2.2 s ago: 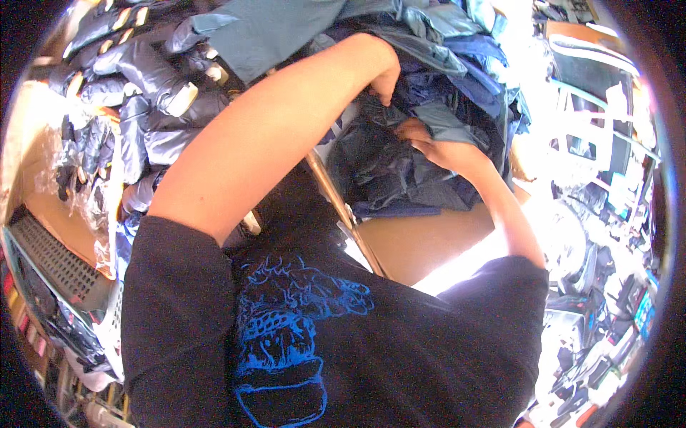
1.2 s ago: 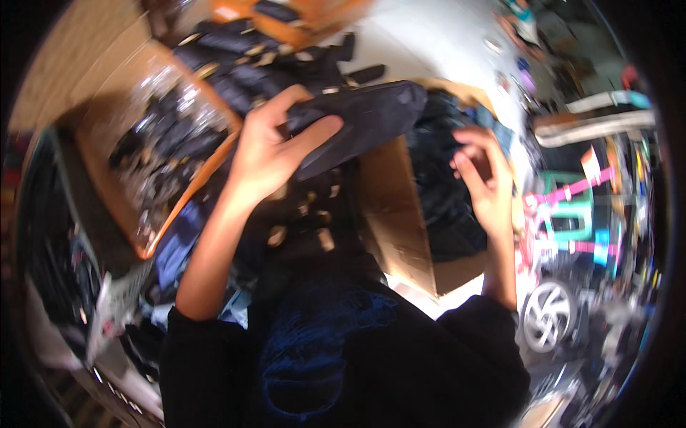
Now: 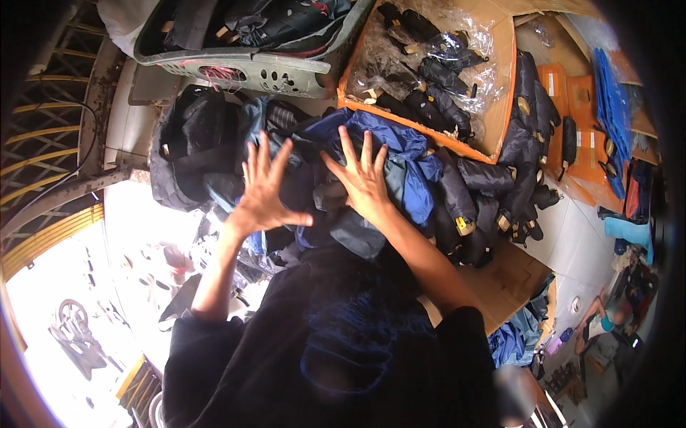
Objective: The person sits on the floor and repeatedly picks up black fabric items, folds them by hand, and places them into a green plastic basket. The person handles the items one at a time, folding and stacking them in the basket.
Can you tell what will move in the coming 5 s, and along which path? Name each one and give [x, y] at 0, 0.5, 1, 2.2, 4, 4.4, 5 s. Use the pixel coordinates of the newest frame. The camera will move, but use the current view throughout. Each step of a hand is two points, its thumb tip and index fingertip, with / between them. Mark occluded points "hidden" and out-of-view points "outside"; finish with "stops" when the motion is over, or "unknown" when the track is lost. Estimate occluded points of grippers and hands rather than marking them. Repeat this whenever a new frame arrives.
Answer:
bundle of blue and teal sleeves: [338, 193] [364, 213] [544, 357] [505, 349] [505, 349] [505, 349] hidden
small bundle of blue and teal sleeves: hidden hidden [445, 264] [328, 173] [490, 372] [490, 372] hidden
blue umbrella sleeve: hidden hidden hidden [390, 174] [374, 160] [557, 249] hidden
left hand: [310, 216]/[290, 142] [326, 223]/[323, 196] [519, 337]/[553, 330] [328, 196]/[333, 154] [369, 168]/[374, 143] [541, 265]/[561, 244] [478, 323]/[508, 320]
right hand: [347, 196]/[325, 153] [357, 196]/[357, 177] [559, 347]/[576, 336] [543, 333]/[533, 347] unknown

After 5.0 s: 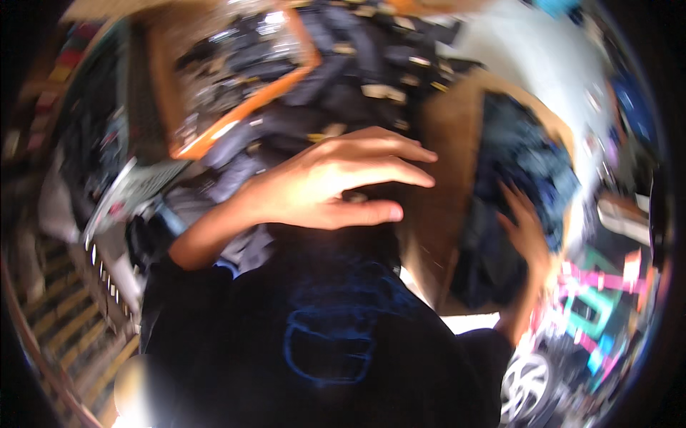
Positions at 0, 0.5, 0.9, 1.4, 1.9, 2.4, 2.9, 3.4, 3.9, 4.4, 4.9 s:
teal and navy sleeves: hidden [166, 242] [166, 242] [167, 250] [201, 264] [222, 219] [277, 214] [540, 171] [540, 190] [540, 190] hidden
dark teal umbrella sleeve: hidden hidden hidden hidden hidden hidden hidden [208, 274] [309, 119] [404, 137] [460, 222]
brown cardboard box: [488, 193] [488, 193] [488, 193] [488, 193] [488, 193] [488, 193] [488, 193] [488, 193] [490, 209] [501, 213] [504, 205]
left hand: [388, 215]/[426, 179] [240, 265]/[194, 238] [228, 267]/[196, 230] [175, 253]/[172, 246] [211, 276]/[205, 277] [203, 233]/[200, 222] [254, 195]/[258, 172] [208, 267]/[197, 270] [309, 158]/[311, 144] [394, 174]/[399, 164] [446, 227]/[456, 205]
right hand: [501, 218]/[505, 186] [498, 182]/[498, 154] [516, 160]/[510, 144] [517, 140]/[516, 127] [505, 137]/[502, 122] [453, 183]/[448, 161] [306, 219]/[296, 186] [534, 176]/[550, 159] [452, 211]/[478, 195] [467, 264]/[478, 252] [502, 235]/[500, 234]

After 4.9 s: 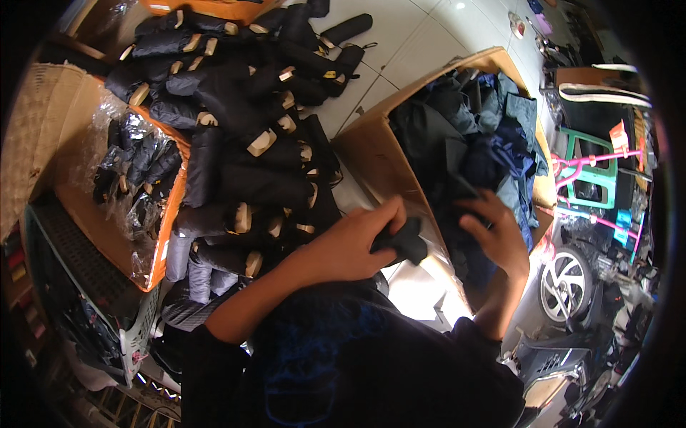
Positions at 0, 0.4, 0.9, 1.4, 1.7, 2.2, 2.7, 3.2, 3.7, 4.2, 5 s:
dark teal umbrella sleeve: [403, 242] [487, 193] hidden hidden hidden hidden hidden hidden hidden hidden hidden
dark teal umbrella sleeve: hidden hidden [354, 216] [350, 216] [348, 216] [500, 161] hidden hidden hidden [453, 223] [453, 223]
black umbrella sleeve: hidden hidden hidden hidden [86, 338] [86, 338] [87, 334] [103, 352] [104, 310] [203, 234] [270, 236]
folded black umbrella with yellow tag: hidden hidden hidden [164, 222] [164, 222] [164, 222] [164, 222] [179, 212] [144, 236] [167, 251] [192, 224]
left hand: [390, 254]/[391, 228] [473, 184]/[484, 167] [278, 230]/[282, 223] unknown
right hand: [461, 220]/[461, 209] [498, 181]/[500, 163] [367, 245]/[351, 228] [361, 198]/[357, 191] [372, 198]/[365, 191] [532, 134]/[527, 114] [167, 242]/[167, 230] [187, 218]/[175, 204] [166, 232]/[140, 236] [253, 219]/[233, 219] [261, 205]/[255, 195]

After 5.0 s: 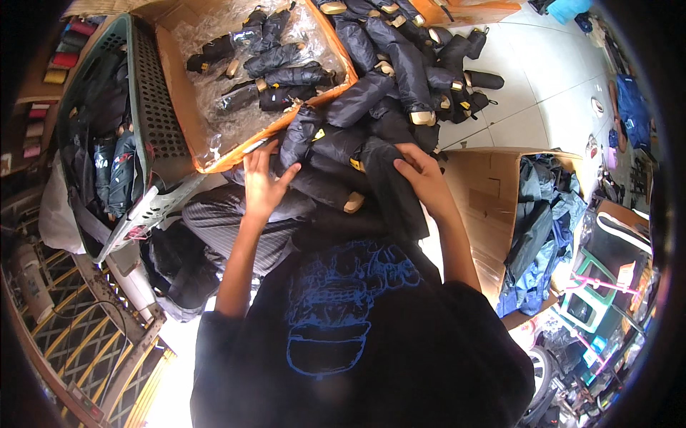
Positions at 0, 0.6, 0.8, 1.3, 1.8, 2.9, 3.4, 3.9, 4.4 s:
black umbrella sleeve: [392, 187] [414, 165] [414, 165] [414, 165] [396, 181] [317, 154] [314, 135] [323, 144] [331, 150]
folded black umbrella with yellow tag: [298, 139] [292, 152] [336, 156] [352, 127] [458, 144] [403, 196] [395, 200] [390, 204] [374, 206]
left hand: [294, 167]/[276, 141] [292, 169]/[278, 146] [311, 171]/[307, 136] [278, 150]/[309, 134] [400, 175]/[393, 157] [336, 190]/[325, 154] [333, 177]/[334, 163] [352, 168]/[354, 155] [339, 182]/[345, 171]
right hand: [396, 160]/[391, 150] [347, 135]/[363, 105] [343, 112]/[354, 91] [366, 89]/[352, 90] [490, 131]/[446, 125] [431, 169]/[389, 171] [414, 184]/[385, 181] [403, 195]/[377, 177] [376, 215]/[373, 176]

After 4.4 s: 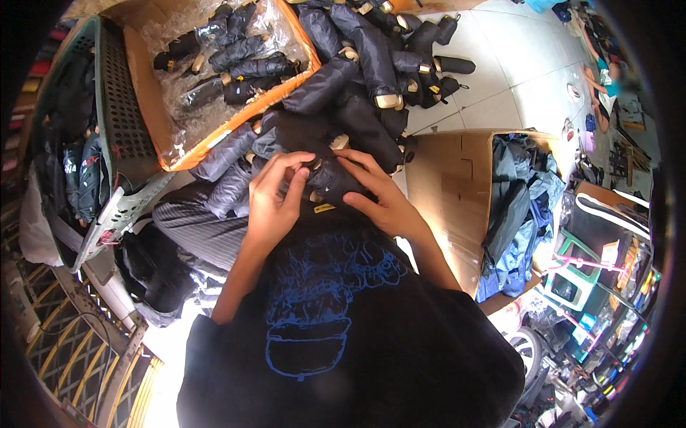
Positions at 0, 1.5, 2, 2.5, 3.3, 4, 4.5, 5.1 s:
black umbrella sleeve: [295, 137] [288, 154] [279, 168] [263, 155] [248, 138] [256, 142] [257, 149] [266, 153]
folded black umbrella with yellow tag: [341, 193] [307, 202] [305, 210] [311, 209] [294, 198] [298, 206] [296, 206] [300, 213]
left hand: [304, 170]/[309, 157] [275, 195]/[268, 181] [278, 198]/[268, 190] [273, 200]/[271, 198] [255, 174]/[272, 167] [270, 195]/[284, 172] [278, 188]/[289, 172] [292, 196]/[291, 181]
right hand: [344, 202]/[340, 161] [305, 217]/[314, 177] [303, 214]/[305, 177] [310, 197]/[306, 173] [285, 216]/[292, 177] [293, 213]/[298, 185] [288, 219]/[309, 191] [303, 181]/[294, 172]

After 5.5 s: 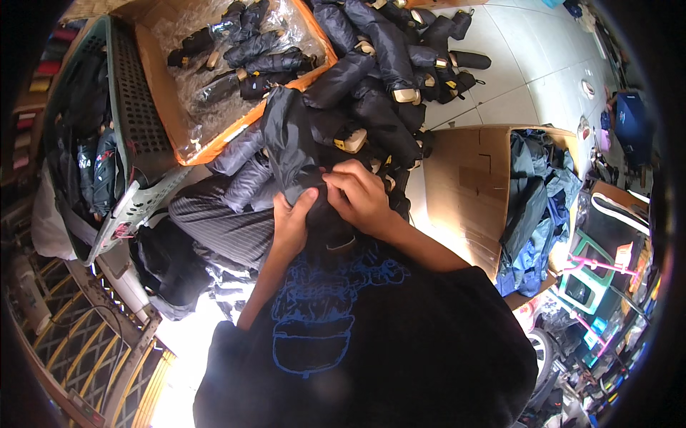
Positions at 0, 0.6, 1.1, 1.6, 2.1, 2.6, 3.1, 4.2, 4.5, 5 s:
black umbrella sleeve: [292, 141] [301, 134] [277, 141] [217, 138] [205, 145] [205, 136] [196, 130] [182, 149] [182, 132] [161, 149]
folded black umbrella with yellow tag: [322, 205] [325, 201] [313, 198] [281, 188] [266, 170] [258, 167] [252, 157] [224, 164] [215, 150] [188, 159]
left hand: [312, 190]/[316, 177] [305, 187]/[294, 167] [316, 186]/[312, 170] [271, 191]/[274, 136] [253, 180]/[237, 141] [279, 173]/[268, 139] [258, 149]/[251, 122] [267, 182]/[271, 145] [216, 164]/[244, 122] [171, 168]/[223, 126]
right hand: [328, 184]/[328, 177] [317, 180]/[318, 168] [312, 233]/[323, 193] [298, 230]/[299, 175] [293, 200]/[303, 165] [293, 186]/[298, 163] [273, 196]/[297, 160] [271, 196]/[293, 151] [275, 179]/[259, 154] [253, 211]/[250, 188]

